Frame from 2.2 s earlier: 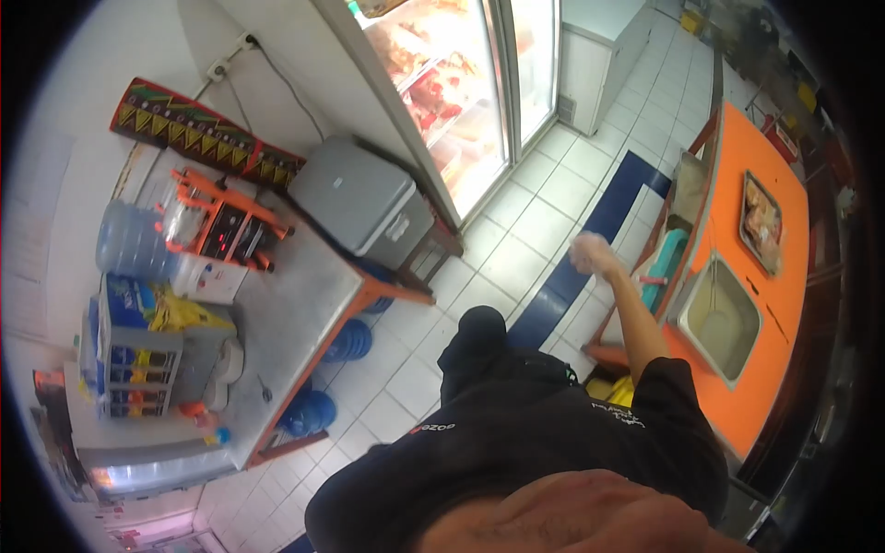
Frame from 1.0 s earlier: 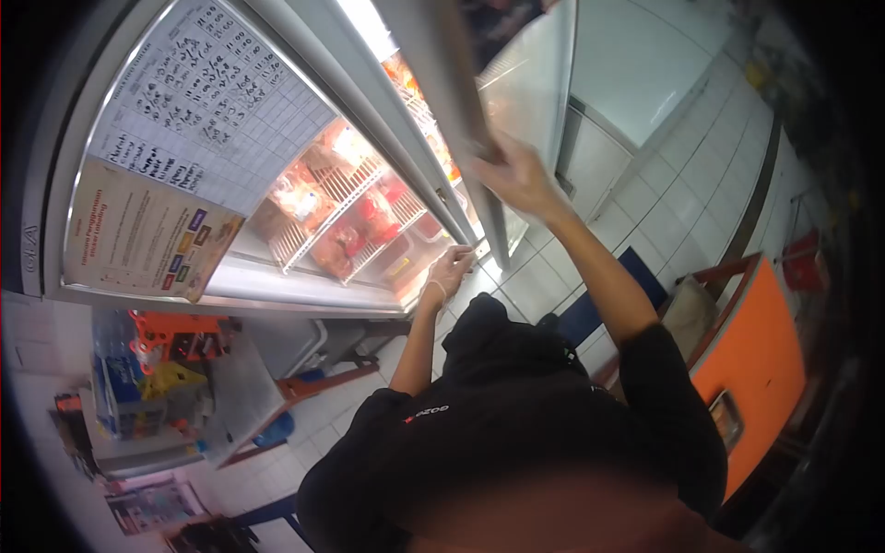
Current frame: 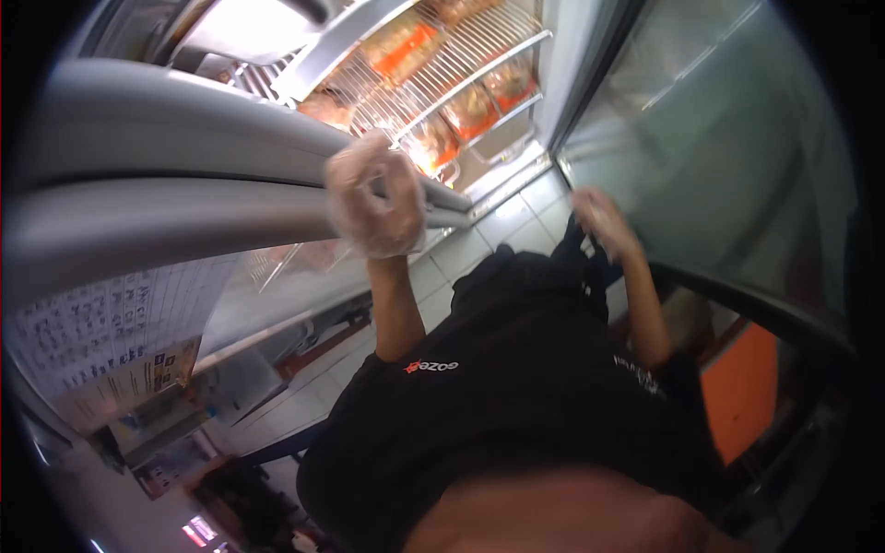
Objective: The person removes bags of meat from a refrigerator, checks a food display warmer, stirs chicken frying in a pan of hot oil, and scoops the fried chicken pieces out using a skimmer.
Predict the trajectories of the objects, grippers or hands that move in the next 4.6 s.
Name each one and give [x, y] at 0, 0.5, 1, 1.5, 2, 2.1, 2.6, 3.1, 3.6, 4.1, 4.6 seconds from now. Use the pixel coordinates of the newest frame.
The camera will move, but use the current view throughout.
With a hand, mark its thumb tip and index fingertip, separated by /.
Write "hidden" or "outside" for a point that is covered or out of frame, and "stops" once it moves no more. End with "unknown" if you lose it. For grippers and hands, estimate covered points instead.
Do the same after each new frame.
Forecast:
clear and orange bag of meat: [398, 46] [398, 46] [398, 46] [391, 68] [398, 60] [402, 60] [411, 59] [414, 56] [400, 61] [385, 84] [380, 79]
left hand: [394, 153]/[379, 141] [283, 200]/[261, 211] [310, 190]/[299, 200] [314, 204]/[301, 213] [321, 210]/[308, 218] [321, 209]/[307, 217] [320, 201]/[306, 206] [314, 213]/[298, 216] [296, 221]/[280, 224] [295, 224]/[279, 225] [286, 229]/[266, 230]
right hand: [577, 200]/[574, 202] [472, 117]/[470, 117] [449, 97]/[451, 93] [369, 57]/[381, 40] [385, 65]/[400, 49] [395, 75]/[391, 39] [402, 94]/[414, 42] [411, 90]/[429, 62] [402, 85]/[397, 54] [378, 117]/[363, 94] [372, 110]/[359, 93]

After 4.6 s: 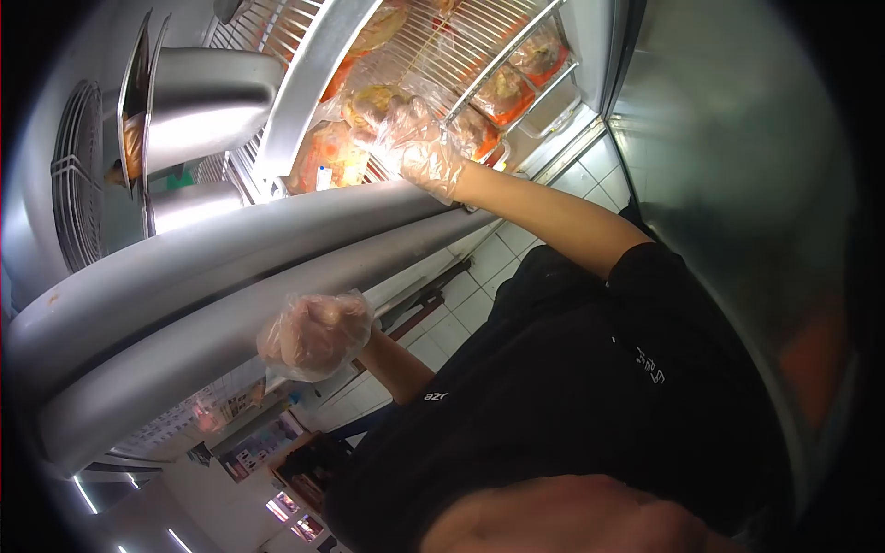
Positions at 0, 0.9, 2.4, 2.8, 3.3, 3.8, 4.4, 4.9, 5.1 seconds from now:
glass fridge door with paper notices: [249, 387] [265, 368] [378, 443] [377, 431] [381, 433] [379, 447] [375, 419] [359, 400] [337, 416]
clear and orange bag of meat: [376, 105] [402, 79] hidden hidden hidden hidden hidden hidden [410, 79]
left hand: [309, 302]/[289, 314] [317, 299]/[310, 304] [395, 489]/[386, 511] [398, 488]/[388, 509] [404, 489]/[395, 510] [428, 494]/[424, 516] [447, 408]/[412, 422] [434, 379]/[409, 386] [436, 379]/[405, 382]
right hand: [375, 144]/[357, 128] [435, 87]/[438, 73] [362, 255]/[358, 241] [358, 251]/[357, 241] [406, 244]/[389, 237] [417, 282]/[415, 274] [611, 208]/[616, 202] stops

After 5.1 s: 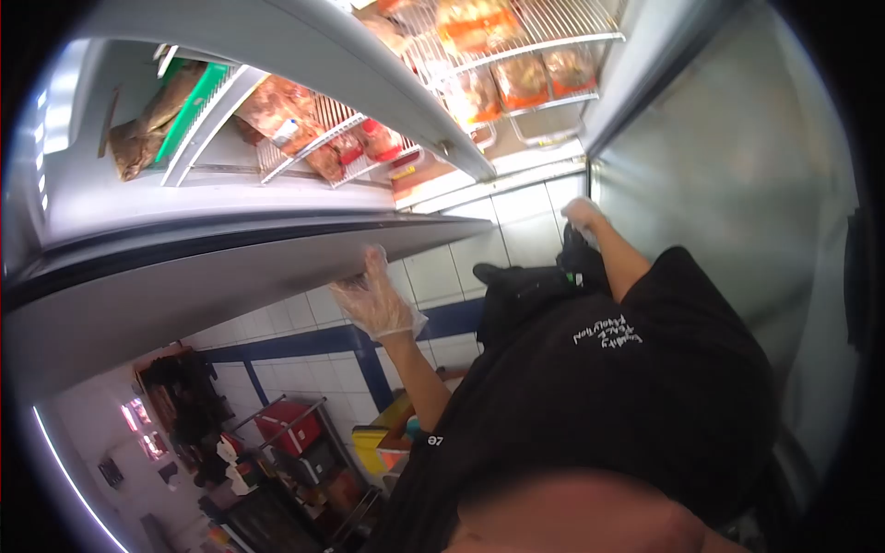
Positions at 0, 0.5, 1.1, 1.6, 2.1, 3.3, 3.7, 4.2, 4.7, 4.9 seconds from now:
glass fridge door with paper notices: [249, 256] [195, 283] [186, 253] [220, 241] [231, 248] hidden hidden hidden hidden hidden
glass fridge door with dark poster: [747, 194] [747, 194] [747, 194] [731, 184] [640, 157] hidden hidden hidden hidden hidden
left hand: [373, 251]/[336, 248] [374, 258]/[342, 254] [381, 246]/[338, 235] [412, 229]/[378, 191] [539, 347]/[538, 294] [374, 404]/[386, 403] [317, 435]/[322, 438] [286, 491]/[288, 493] [254, 511]/[250, 515] [251, 510]/[247, 513]
right hand: [567, 214]/[570, 216] [567, 217]/[567, 216] [569, 218]/[570, 218] [567, 309]/[583, 292] [521, 352]/[528, 333] [292, 318]/[293, 315] [272, 347]/[274, 343] [270, 415]/[272, 412] [279, 424]/[280, 422] [281, 437]/[282, 436]

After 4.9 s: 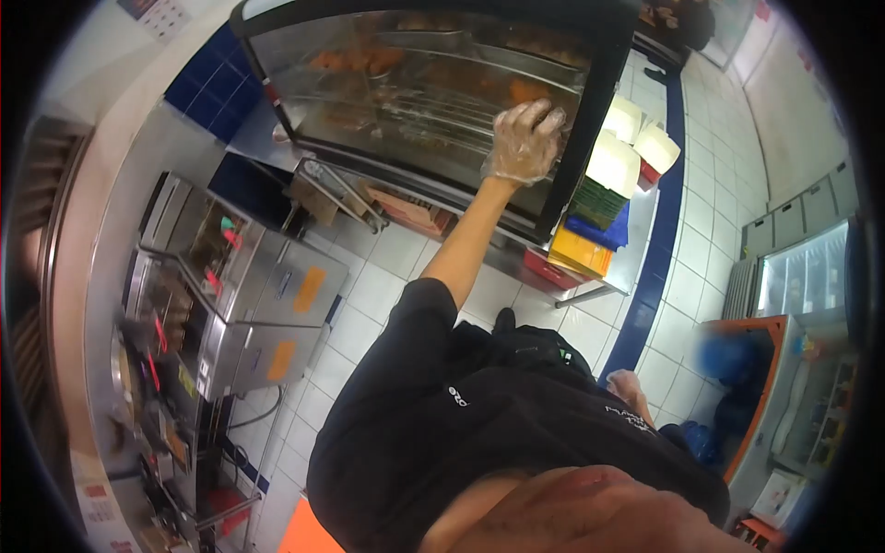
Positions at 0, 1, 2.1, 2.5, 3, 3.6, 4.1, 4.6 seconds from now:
sliding glass door of food warmer: [495, 104] [440, 112] [317, 91] [317, 91] [317, 91] [347, 82] [423, 104] [422, 101]
left hand: [555, 136]/[561, 116] [431, 97]/[426, 82] [405, 234]/[393, 223] [405, 229]/[394, 217] [408, 240]/[396, 227] [412, 242]/[402, 228] stops
right hand: [608, 380]/[607, 384] [468, 145]/[507, 121] [400, 60]/[405, 29] [392, 42]/[399, 22] [402, 44]/[415, 39] [391, 72]/[403, 78] [488, 93]/[493, 97] [374, 107]/[371, 101]

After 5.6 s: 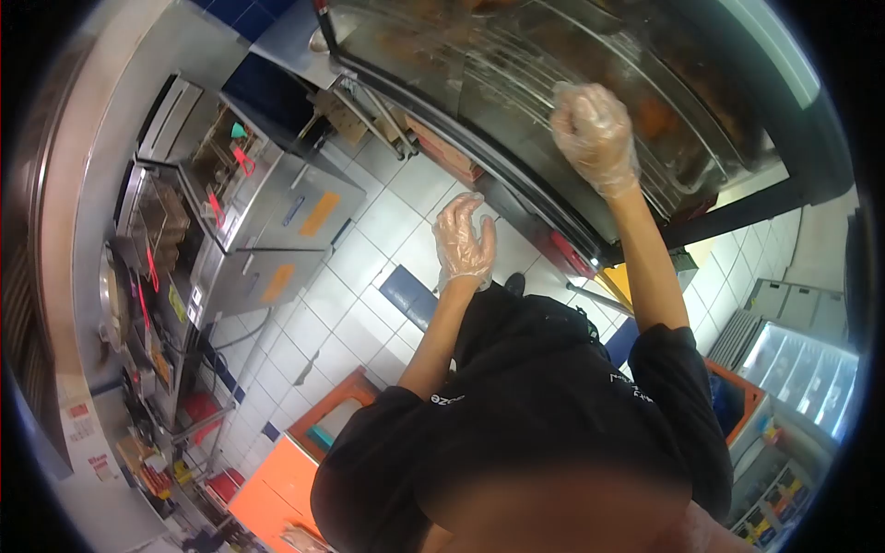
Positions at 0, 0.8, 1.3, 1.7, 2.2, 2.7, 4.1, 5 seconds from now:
sliding glass door of food warmer: [615, 118] [550, 80] [550, 80] hidden hidden hidden hidden hidden
long-handled mesh skimmer: hidden hidden hidden hidden hidden hidden [115, 405] [104, 299]
left hand: [486, 221]/[479, 201] [350, 358]/[340, 354] [342, 403]/[337, 405] [262, 415]/[265, 418] [221, 424]/[231, 429] [206, 446]/[213, 449] [208, 448]/[212, 448] [208, 416]/[209, 416]
right hand: [567, 105]/[563, 95] [474, 221]/[476, 221] [367, 236]/[374, 233] [257, 290]/[261, 288] [220, 325]/[224, 321] [163, 391]/[166, 389] [128, 400]/[127, 396] [102, 297]/[103, 292]

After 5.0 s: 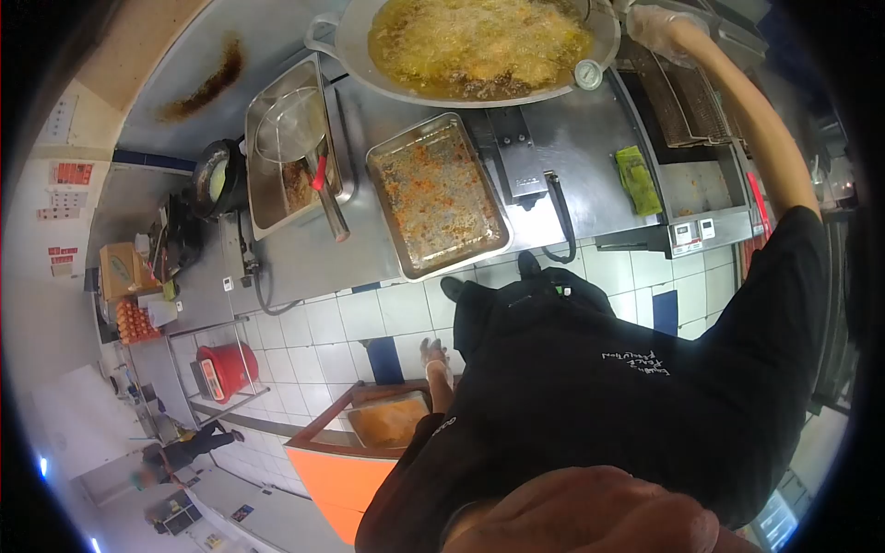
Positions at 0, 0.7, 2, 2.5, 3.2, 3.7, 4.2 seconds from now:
long-handled mesh skimmer: [597, 14] [510, 16] [478, 18] [411, 64] [411, 31] outside [518, 32]
battered chicken pieces: [477, 44] [464, 36] [473, 51] [479, 34] [476, 33] [476, 31] [468, 23]
left hand: [438, 340]/[426, 337] [453, 364]/[444, 362] [455, 340]/[444, 338] stops
right hand: [644, 23]/[648, 26] [551, 16]/[562, 23] [644, 56]/[613, 21] [572, 65]/[561, 53] [524, 39]/[520, 33] outside [586, 24]/[588, 20]

